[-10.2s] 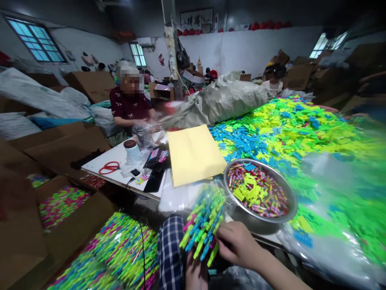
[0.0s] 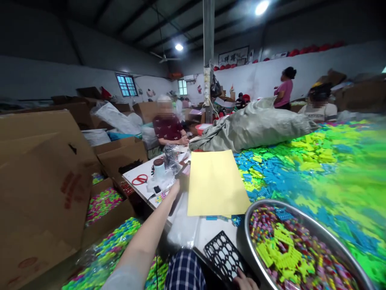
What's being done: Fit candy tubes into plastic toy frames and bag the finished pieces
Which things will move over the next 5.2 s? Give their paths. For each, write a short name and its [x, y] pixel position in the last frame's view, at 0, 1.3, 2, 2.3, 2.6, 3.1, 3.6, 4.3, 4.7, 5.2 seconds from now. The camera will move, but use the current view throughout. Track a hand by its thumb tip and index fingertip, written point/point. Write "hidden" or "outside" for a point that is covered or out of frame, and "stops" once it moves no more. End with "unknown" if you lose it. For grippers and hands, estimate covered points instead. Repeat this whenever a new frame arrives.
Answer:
black perforated tray: hidden [232, 259] [232, 259] [232, 259] [232, 259] [230, 252] [229, 250] [239, 258] stops
yellow paper sheet: [215, 183] [220, 183] [216, 179] [211, 175] stops
yellow plastic toy frames: hidden hidden hidden hidden hidden [277, 255] [264, 259] [230, 246] [228, 242] [230, 263]
candy tube with red cap: hidden hidden hidden hidden hidden hidden hidden [283, 233] [244, 257] [244, 249]

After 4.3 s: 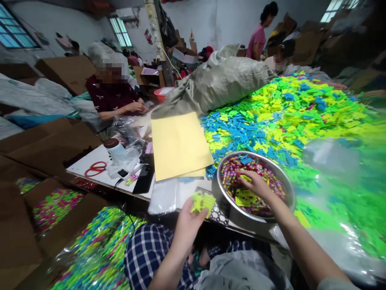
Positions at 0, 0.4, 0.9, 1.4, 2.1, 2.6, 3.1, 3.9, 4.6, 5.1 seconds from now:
yellow plastic toy frames: [203, 203] [201, 201] [205, 216] [191, 208] [194, 212] [198, 226] [210, 276] outside [211, 275] [211, 286]
candy tube with red cap: [244, 176] [215, 207] [215, 201] [209, 216] [206, 226] [211, 241] outside outside outside outside
left hand: [209, 206]/[204, 198] [204, 204]/[202, 195] [208, 217]/[205, 210] [195, 204]/[197, 194] [200, 209]/[204, 207] [206, 225]/[209, 220] [224, 279]/[222, 267] outside/[237, 283] [218, 279]/[221, 267] outside/[219, 271]
right hand: [239, 180]/[235, 177] [215, 212]/[209, 209] [220, 206]/[214, 202] [210, 223]/[207, 215] [205, 229]/[198, 225] [211, 248]/[202, 239] outside outside outside outside

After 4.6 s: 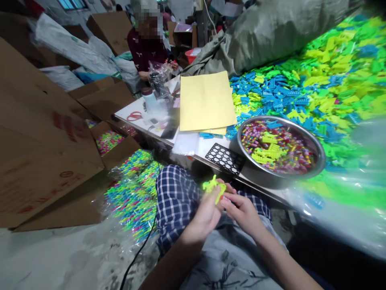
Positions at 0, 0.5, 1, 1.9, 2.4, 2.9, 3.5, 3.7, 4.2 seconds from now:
yellow plastic toy frames: [214, 187] [213, 192] [209, 191] [209, 180] [213, 184] [209, 185] [213, 187] [214, 186] [210, 188]
candy tube with red cap: [224, 200] [222, 207] [226, 198] [224, 189] [227, 192] [226, 194] [229, 196] [231, 196] [227, 196]
left hand: [221, 187]/[224, 183] [224, 197]/[222, 184] [220, 196]/[215, 183] [219, 185]/[212, 178] [220, 187]/[215, 182] [217, 191]/[208, 184] [222, 196]/[213, 181] [222, 196]/[212, 181] [219, 197]/[205, 183]
right hand: [222, 201]/[214, 196] [220, 210]/[216, 201] [229, 200]/[224, 196] [226, 189]/[221, 187] [228, 194]/[222, 190] [224, 197]/[218, 193] [225, 200]/[220, 193] [226, 200]/[222, 193] [222, 198]/[217, 193]

